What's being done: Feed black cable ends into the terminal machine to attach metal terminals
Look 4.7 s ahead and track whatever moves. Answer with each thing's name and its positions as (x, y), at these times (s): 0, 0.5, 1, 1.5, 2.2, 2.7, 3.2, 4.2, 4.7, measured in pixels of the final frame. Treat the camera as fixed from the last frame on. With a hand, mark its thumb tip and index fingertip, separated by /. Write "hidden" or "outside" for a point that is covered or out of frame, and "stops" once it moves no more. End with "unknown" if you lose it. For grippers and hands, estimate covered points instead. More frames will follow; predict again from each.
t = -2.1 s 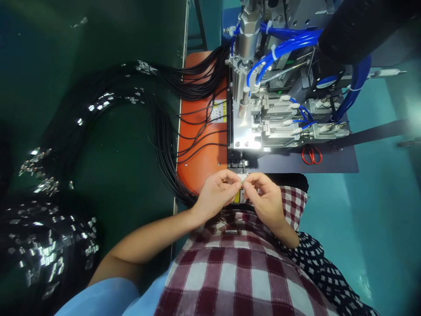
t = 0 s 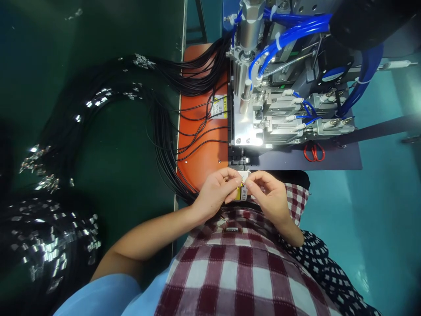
black cable: (243, 182) (244, 182) (246, 178) (190, 177) stops
left hand: (243, 177)/(240, 182) (245, 178)/(239, 183) (248, 179)/(243, 177) (237, 165)/(243, 163) stops
right hand: (247, 181)/(247, 184) (247, 181)/(247, 184) (249, 177)/(250, 183) (250, 161)/(252, 166) (251, 159)/(253, 163) (250, 159)/(252, 163) (251, 160)/(252, 164) stops

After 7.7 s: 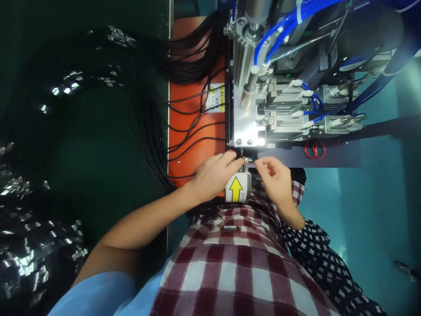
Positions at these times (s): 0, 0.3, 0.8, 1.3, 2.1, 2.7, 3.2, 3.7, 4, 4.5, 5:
black cable: (184, 176) (183, 176) (182, 177) (184, 174) (185, 172) (180, 166) (193, 139) stops
black cable: hidden hidden hidden hidden hidden hidden hidden hidden (180, 192) (213, 190) (247, 202)
left hand: (236, 167)/(239, 162) (237, 167)/(239, 162) (235, 167)/(240, 160) (233, 170)/(241, 159) (233, 171)/(243, 160) (209, 181)/(210, 163) (205, 180)/(207, 161) (202, 159)/(209, 153) (174, 186)/(175, 194) (207, 192)/(209, 189) (245, 206)/(244, 205)
right hand: (254, 161)/(253, 165) (251, 163)/(250, 167) (252, 161)/(252, 165) (253, 156)/(252, 164) (251, 155)/(251, 164) (251, 155)/(251, 164) (274, 155)/(262, 160) (287, 163)/(277, 166) (298, 166)/(287, 172) (269, 182)/(268, 170) (263, 199)/(263, 194)

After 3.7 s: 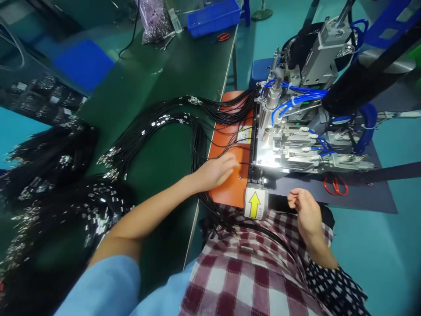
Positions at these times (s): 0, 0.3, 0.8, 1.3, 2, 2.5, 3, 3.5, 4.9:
black cable: hidden (212, 195) (236, 199) (264, 211) (220, 190) (220, 189) (219, 190) (221, 189) (222, 187)
left hand: (231, 173)/(237, 170) (209, 189)/(208, 196) (232, 199)/(233, 198) (262, 213)/(261, 215) (272, 201)/(268, 204) (272, 199)/(268, 202) (272, 201)/(268, 204) (272, 203)/(272, 206) (267, 193)/(274, 195)
right hand: (302, 189)/(293, 193) (310, 191)/(301, 196) (282, 197)/(283, 188) (277, 210)/(277, 208) (278, 210)/(275, 196) (277, 210)/(274, 193) (276, 196)/(273, 198) (275, 194)/(278, 205) (268, 200)/(270, 207)

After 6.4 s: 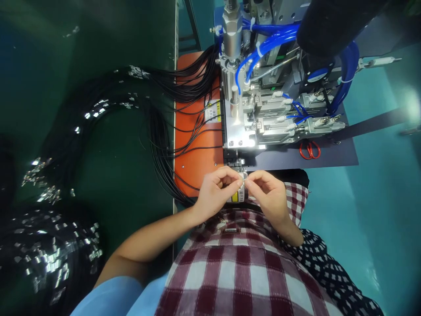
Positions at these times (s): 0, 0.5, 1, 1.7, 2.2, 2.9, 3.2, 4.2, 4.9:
left hand: (247, 181)/(242, 183) (247, 180)/(242, 183) (243, 181)/(242, 183) (232, 165)/(238, 164) stops
right hand: (245, 180)/(246, 184) (247, 178)/(245, 180) (247, 177)/(246, 183) (248, 160)/(248, 164) stops

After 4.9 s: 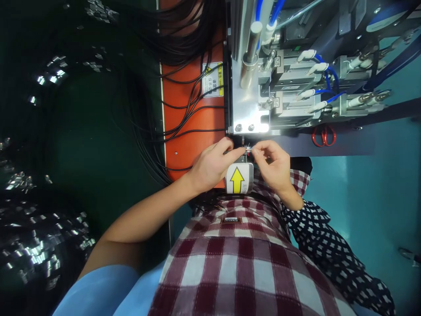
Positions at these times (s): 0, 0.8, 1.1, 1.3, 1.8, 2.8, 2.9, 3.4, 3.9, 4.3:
black cable: (181, 169) (181, 180) (181, 182) (180, 183) stops
left hand: (236, 156)/(244, 150) (251, 170)/(251, 166) (249, 169)/(246, 174) (247, 170)/(245, 174) (248, 173)/(246, 174) stops
right hand: (253, 149)/(253, 152) (254, 166)/(255, 168) (256, 169)/(255, 171) (254, 172)/(254, 172) (248, 173)/(250, 174) (249, 173)/(250, 176) (249, 173)/(249, 174) (248, 171)/(249, 176) (250, 173)/(250, 177) (252, 171)/(249, 169)

